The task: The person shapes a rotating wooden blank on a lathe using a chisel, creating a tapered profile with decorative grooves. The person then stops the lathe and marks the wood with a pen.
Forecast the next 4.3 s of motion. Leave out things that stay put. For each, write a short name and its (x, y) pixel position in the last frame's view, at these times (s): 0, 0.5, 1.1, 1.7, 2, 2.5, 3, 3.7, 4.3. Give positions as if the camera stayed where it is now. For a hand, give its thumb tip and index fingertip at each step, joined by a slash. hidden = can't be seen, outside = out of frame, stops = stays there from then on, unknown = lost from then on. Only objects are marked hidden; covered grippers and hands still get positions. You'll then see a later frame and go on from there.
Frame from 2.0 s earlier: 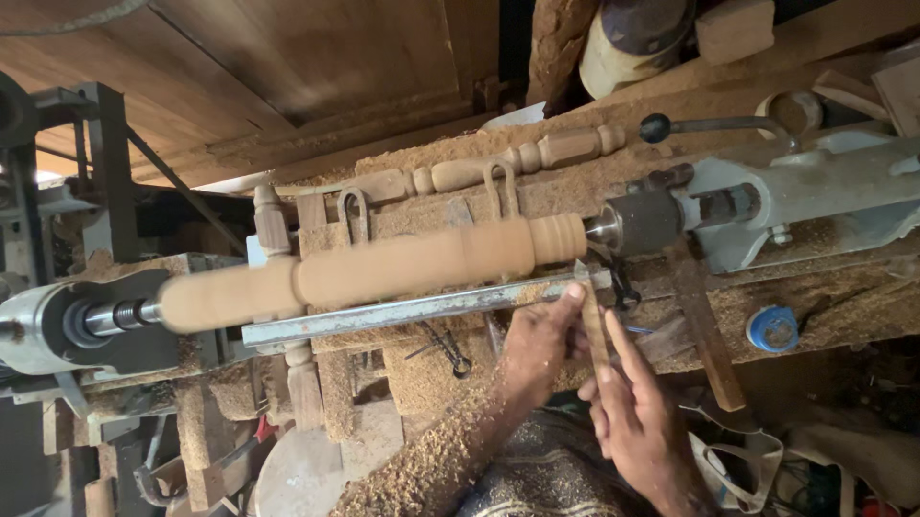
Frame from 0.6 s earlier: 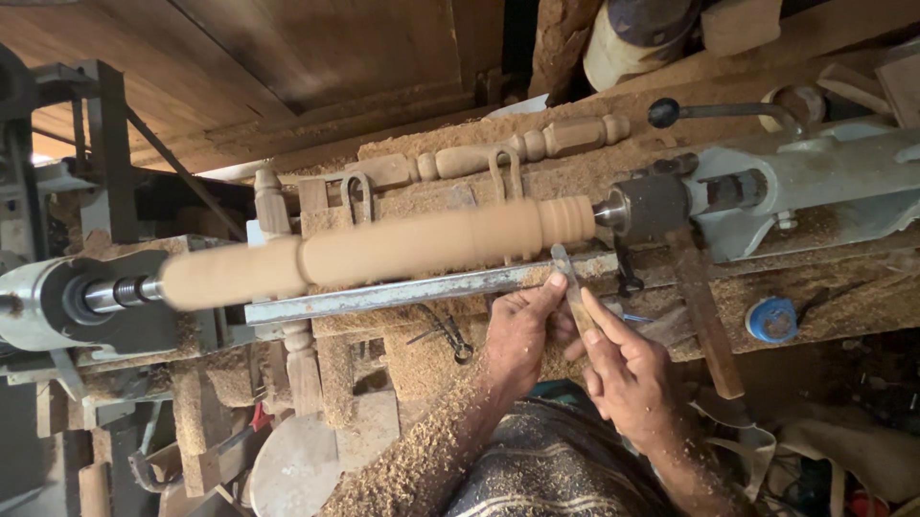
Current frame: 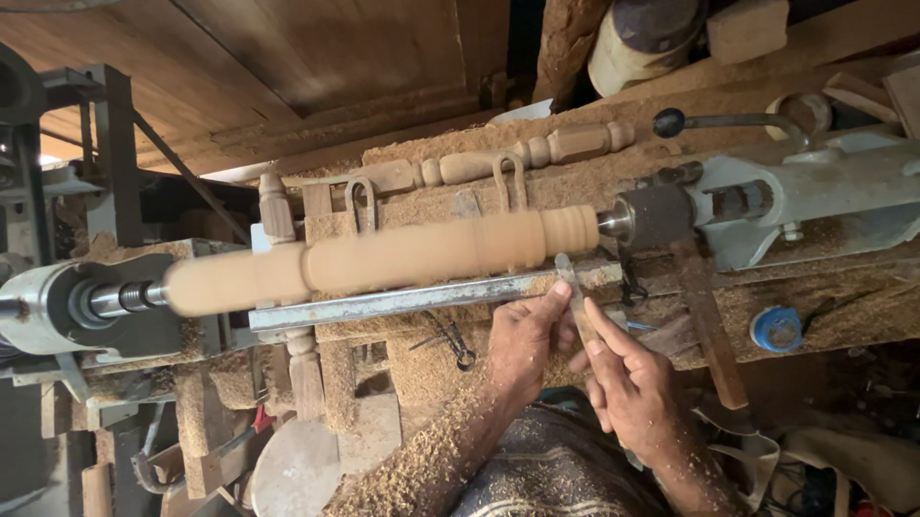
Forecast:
left hand: (559, 287)/(572, 319) (559, 289)/(568, 320) (575, 287)/(584, 319) (581, 285)/(587, 315) (570, 288)/(580, 309) (558, 288)/(566, 312) (570, 288)/(578, 313) (583, 286)/(588, 312) (561, 288)/(569, 310)

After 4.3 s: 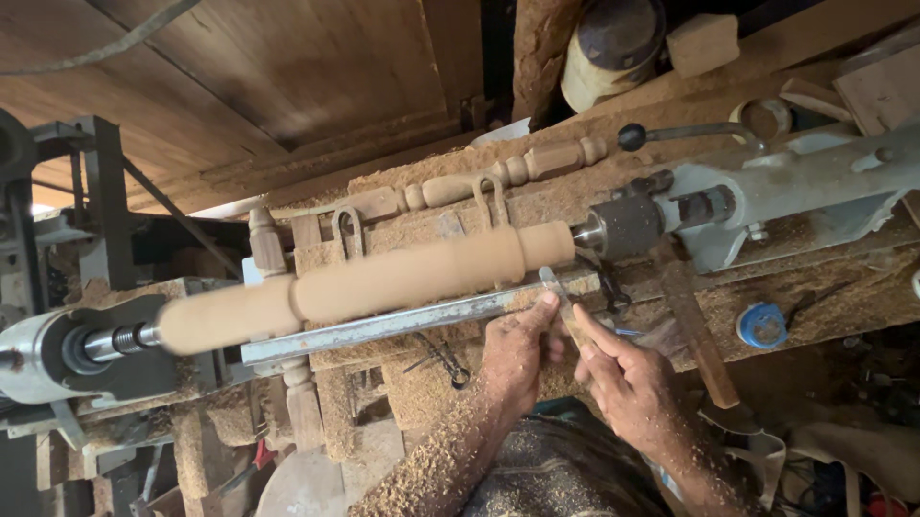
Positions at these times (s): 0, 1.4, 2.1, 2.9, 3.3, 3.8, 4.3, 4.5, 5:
flat metal turning chisel: (579, 335) (601, 329) (644, 323) (684, 356) (429, 386) (415, 387) (410, 377) stops
left hand: (549, 300)/(559, 322) (573, 295)/(581, 315) (562, 252)/(539, 225) (591, 381)/(604, 349) (382, 387)/(403, 341) (386, 342)/(409, 338) (384, 328)/(411, 335) stops
right hand: (585, 351)/(577, 309) (608, 347)/(600, 307) (649, 346)/(653, 301) (674, 357)/(659, 322) (459, 381)/(455, 418) (423, 413)/(424, 368) (412, 402)/(414, 357) stops

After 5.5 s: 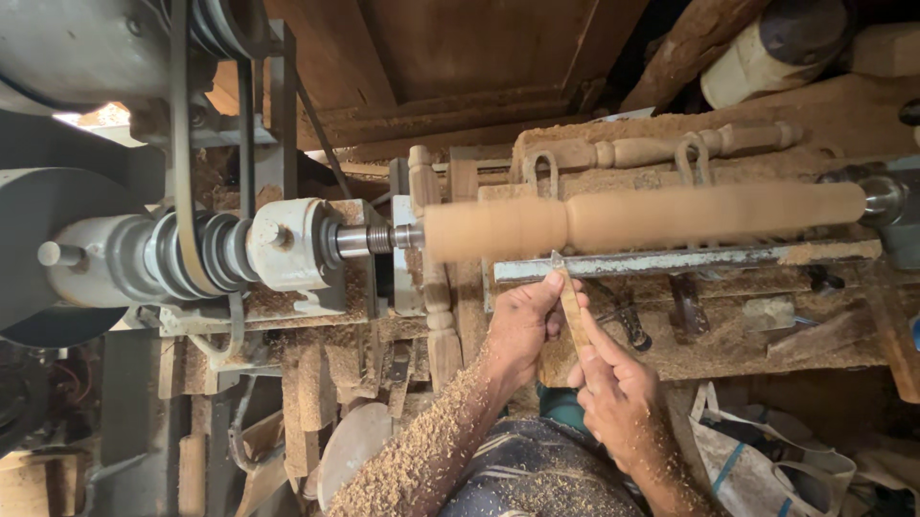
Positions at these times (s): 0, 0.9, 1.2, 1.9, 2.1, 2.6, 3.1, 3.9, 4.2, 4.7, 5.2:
left hand: (557, 276)/(578, 291) (547, 280)/(568, 293) (553, 274)/(572, 301) (551, 287)/(572, 301) (542, 286)/(562, 299) (549, 274)/(565, 297) (563, 272)/(576, 298) (537, 275)/(557, 299) (539, 273)/(552, 301) (555, 270)/(561, 302) (536, 286)/(549, 310)
right hand: (586, 353)/(583, 310) (584, 357)/(577, 312) (579, 354)/(575, 309) (582, 362)/(576, 319) (579, 360)/(572, 318) (574, 354)/(572, 309) (581, 351)/(583, 309) (571, 352)/(565, 310) (564, 353)/(566, 311) (574, 350)/(574, 312) (575, 359)/(568, 319)

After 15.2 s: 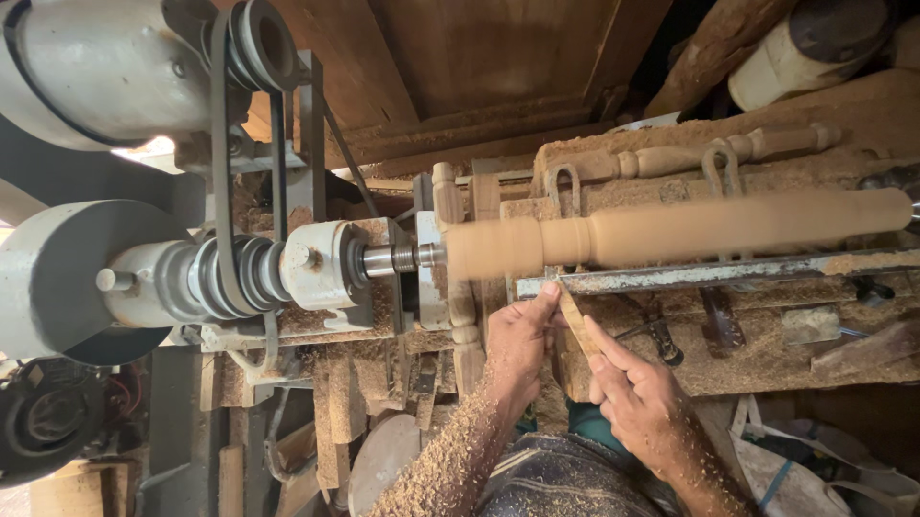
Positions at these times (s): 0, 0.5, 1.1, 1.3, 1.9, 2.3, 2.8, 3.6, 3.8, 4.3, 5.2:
flat metal turning chisel: (585, 337) (584, 337) (588, 339) (586, 340) (582, 344) (596, 338) (587, 339) (586, 340) (603, 344) (618, 342) (621, 352)
left hand: (552, 289)/(565, 315) (548, 288)/(561, 318) (569, 289)/(582, 315) (564, 289)/(577, 315) (557, 290)/(566, 323) (579, 286)/(586, 319) (565, 288)/(576, 319) (568, 286)/(575, 320) (588, 294)/(592, 328) (597, 295)/(599, 324) (591, 299)/(614, 298)
right hand: (591, 361)/(587, 320) (593, 360)/(586, 319) (592, 371)/(595, 333) (593, 369)/(593, 331) (591, 368)/(586, 329) (601, 371)/(602, 336) (597, 371)/(595, 331) (592, 370)/(593, 331) (607, 382)/(610, 341) (625, 374)/(623, 334) (635, 381)/(626, 336)

